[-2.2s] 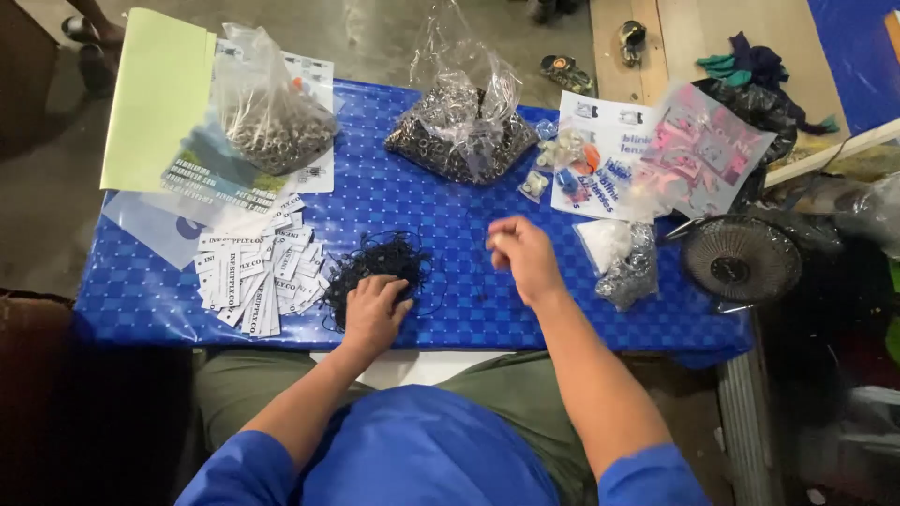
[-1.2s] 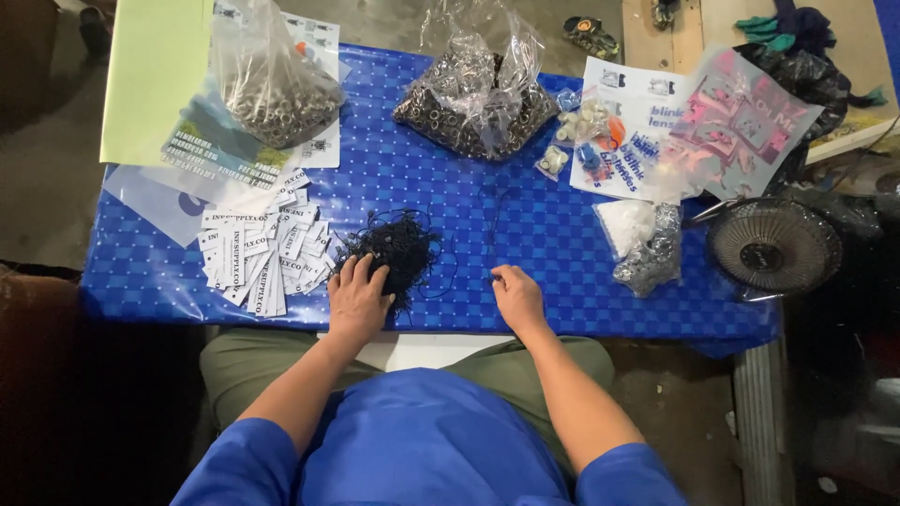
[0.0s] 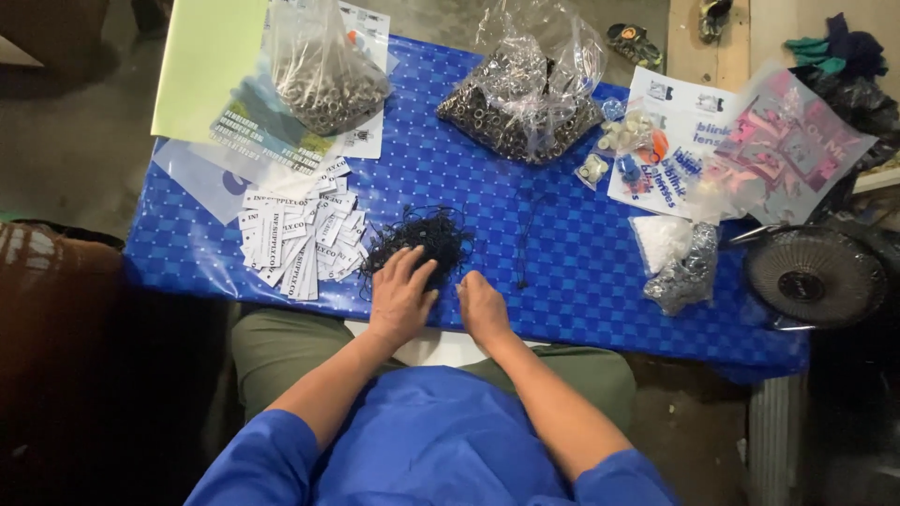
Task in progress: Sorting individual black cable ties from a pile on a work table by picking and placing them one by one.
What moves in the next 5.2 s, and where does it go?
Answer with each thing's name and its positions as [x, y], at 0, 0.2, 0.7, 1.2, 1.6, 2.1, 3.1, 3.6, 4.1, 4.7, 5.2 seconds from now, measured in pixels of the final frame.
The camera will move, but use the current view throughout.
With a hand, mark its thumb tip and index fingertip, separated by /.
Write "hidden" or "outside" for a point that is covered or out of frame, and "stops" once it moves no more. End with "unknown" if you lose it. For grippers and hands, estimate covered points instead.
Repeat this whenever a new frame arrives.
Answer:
thin black cable tie: [457, 278] [465, 280] [494, 309] [494, 312] [494, 298] [545, 256] [533, 247] [530, 250] hidden hidden hidden
thin black cable tie: hidden hidden hidden hidden hidden hidden hidden hidden [441, 277] [463, 288] [470, 288]
left hand: [433, 294]/[433, 263] [466, 309]/[472, 281] [461, 290]/[459, 292] [486, 312]/[477, 315] [458, 282]/[455, 282] [452, 297]/[451, 268] [431, 301]/[433, 281] [424, 294]/[422, 273] [411, 305]/[412, 268] [425, 304]/[418, 269] [468, 299]/[465, 293]
right hand: [462, 289]/[466, 290] [473, 286]/[473, 281] [531, 333]/[521, 332] [486, 326]/[475, 299] [526, 321]/[516, 316] [555, 234]/[554, 226] [540, 288]/[537, 282] [537, 292]/[534, 285] [442, 291]/[440, 273] [479, 297]/[477, 293] [472, 298]/[471, 294]

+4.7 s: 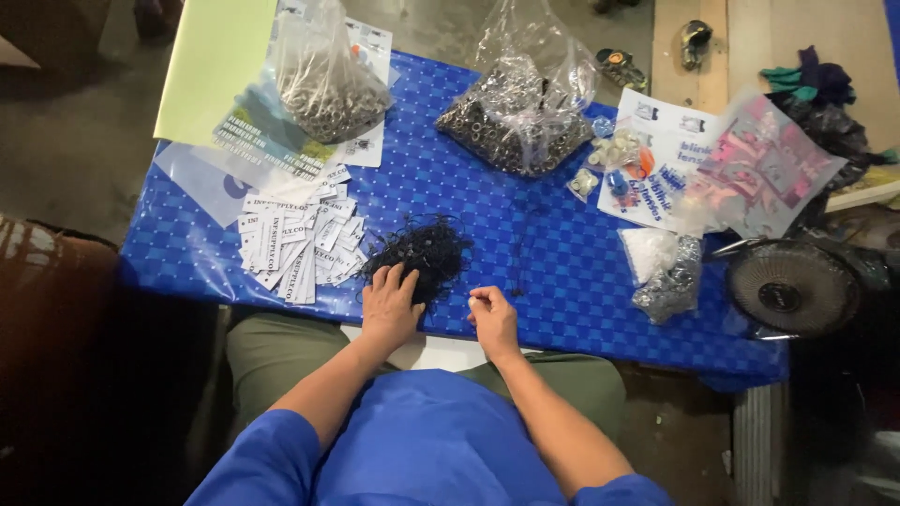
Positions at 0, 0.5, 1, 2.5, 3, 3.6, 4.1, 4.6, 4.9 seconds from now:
thin black cable tie: [458, 292] [465, 291] [476, 279] [549, 221] [517, 246] [511, 252] hidden hidden hidden
thin black cable tie: hidden hidden hidden hidden hidden hidden [444, 290] [455, 286] [459, 275]
left hand: [421, 307]/[415, 273] [463, 303]/[460, 297] [442, 279]/[436, 279] [426, 303]/[424, 296] [422, 308]/[424, 295] [425, 306]/[426, 294] [417, 308]/[418, 286] [428, 305]/[424, 282] [455, 290]/[459, 265]
right hand: [473, 301]/[471, 297] [467, 301]/[467, 297] [500, 272]/[496, 283] [559, 202]/[563, 199] [521, 277]/[524, 274] [508, 292]/[511, 286] [443, 297]/[451, 292] [469, 288]/[467, 284] [465, 278]/[458, 275]

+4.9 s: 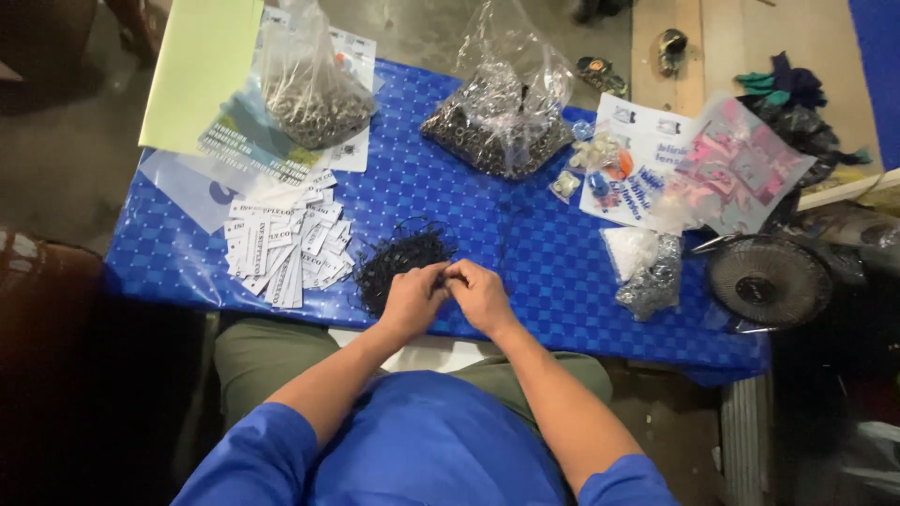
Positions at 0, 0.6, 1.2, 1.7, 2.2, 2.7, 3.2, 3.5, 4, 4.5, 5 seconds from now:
thin black cable tie: [446, 277] [476, 250] [526, 206] [500, 239] [497, 246] hidden hidden hidden hidden hidden hidden
thin black cable tie: hidden hidden hidden hidden hidden [404, 255] [433, 244] [436, 277] [443, 290] stops
left hand: [442, 292]/[445, 267] [428, 274]/[422, 273] [413, 288]/[411, 276] [405, 292]/[403, 280] [396, 274]/[390, 260] [403, 258]/[392, 257] [434, 237]/[425, 237] [433, 283]/[429, 283] [439, 298]/[441, 295] [428, 284]/[432, 277] [423, 284]/[425, 258]
right hand: [451, 279]/[444, 276] [523, 240]/[514, 232] [540, 186]/[537, 180] [503, 276]/[505, 271] [494, 289]/[499, 285] [477, 302]/[477, 301] [444, 275]/[441, 258] [463, 269]/[436, 270] [449, 288]/[441, 291] stops

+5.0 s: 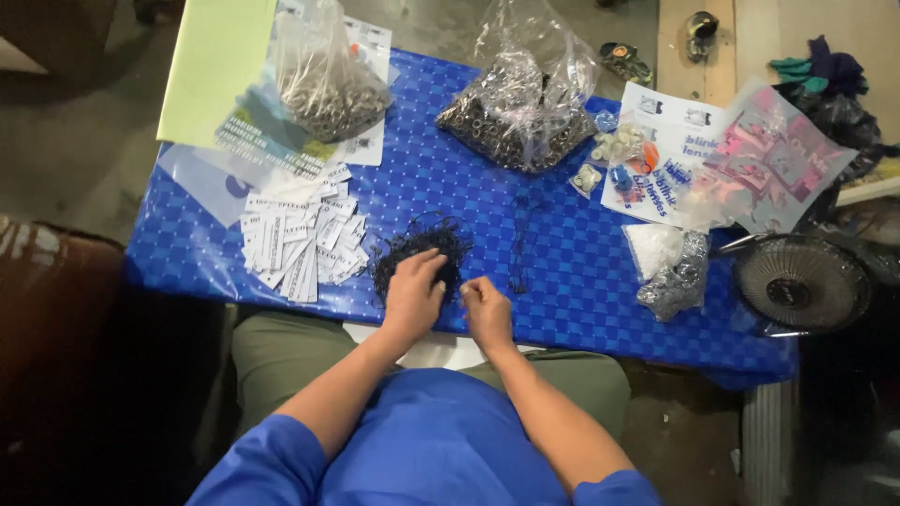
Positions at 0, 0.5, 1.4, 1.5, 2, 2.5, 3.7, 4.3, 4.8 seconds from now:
thin black cable tie: [457, 285] [481, 291] [540, 244] [528, 243] [523, 249] hidden hidden hidden hidden
left hand: [439, 284]/[442, 258] [448, 296]/[449, 292] [438, 298]/[438, 286] [437, 299]/[438, 287] [433, 295]/[432, 282] [427, 286]/[424, 267] [426, 301]/[427, 264] [419, 290]/[419, 268] [422, 266]/[419, 265]
right hand: [464, 289]/[462, 292] [509, 292]/[505, 287] [549, 233]/[550, 221] [534, 256]/[536, 247] [530, 284]/[528, 278] [544, 294]/[542, 288] [533, 282]/[533, 288] [540, 302]/[538, 298] [512, 291]/[512, 285]

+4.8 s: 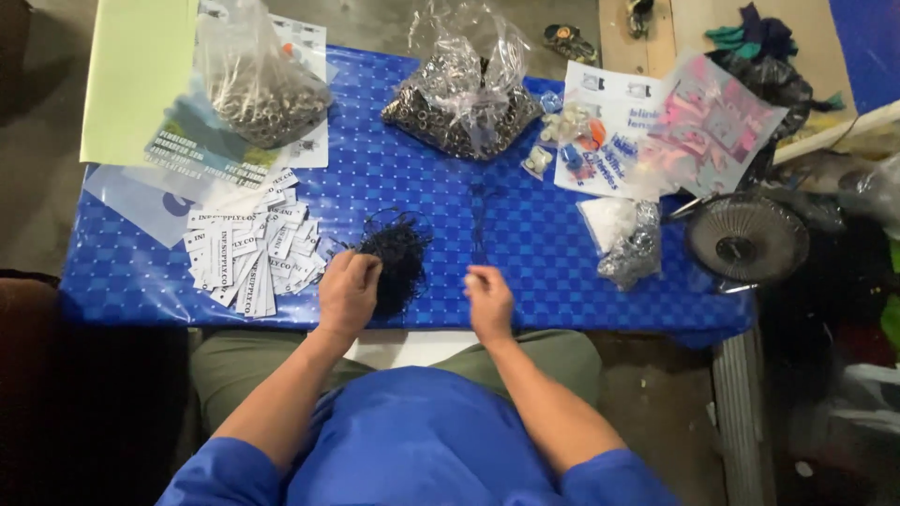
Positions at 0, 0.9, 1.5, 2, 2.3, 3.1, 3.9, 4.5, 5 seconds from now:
thin black cable tie: [378, 263] [396, 254] [404, 254] [400, 262] [402, 249] [496, 203] [489, 246] hidden hidden
left hand: [377, 265]/[374, 264] [372, 267]/[375, 254] [393, 264]/[388, 261] [397, 264]/[403, 262] [378, 266]/[376, 247] [401, 288]/[399, 268] [381, 290]/[378, 274] [398, 283]/[396, 274] [397, 258]/[394, 265]
right hand: [472, 279]/[471, 273] [417, 256]/[418, 264] [423, 252]/[415, 248] [402, 277]/[397, 260] [425, 254]/[422, 251] [502, 173]/[502, 168] [501, 273]/[503, 271] [508, 273]/[509, 271] [415, 271]/[402, 260]

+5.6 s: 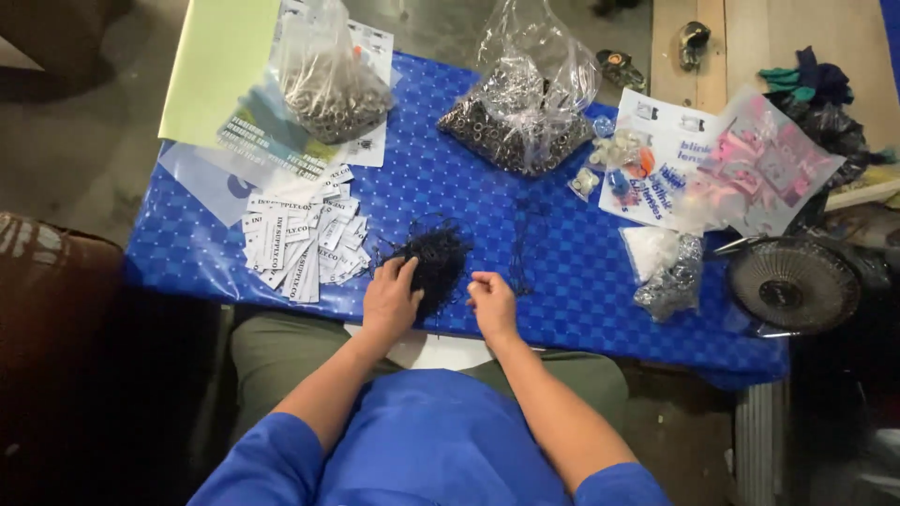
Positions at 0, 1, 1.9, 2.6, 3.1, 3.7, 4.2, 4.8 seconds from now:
thin black cable tie: [453, 278] [461, 283] [501, 286] [533, 212] [516, 237] [517, 252] hidden hidden
left hand: [418, 294]/[413, 261] [415, 306]/[416, 272] [444, 298]/[437, 300] [434, 317]/[433, 284] [433, 323]/[433, 285] [430, 325]/[431, 286] [392, 267]/[386, 253] [429, 276]/[424, 274]
right hand: [471, 287]/[471, 279] [465, 292]/[472, 294] [540, 285]/[532, 279] [541, 183]/[542, 174] [515, 272]/[512, 267] [508, 294]/[511, 284] [503, 318]/[500, 312] [491, 322]/[489, 319]

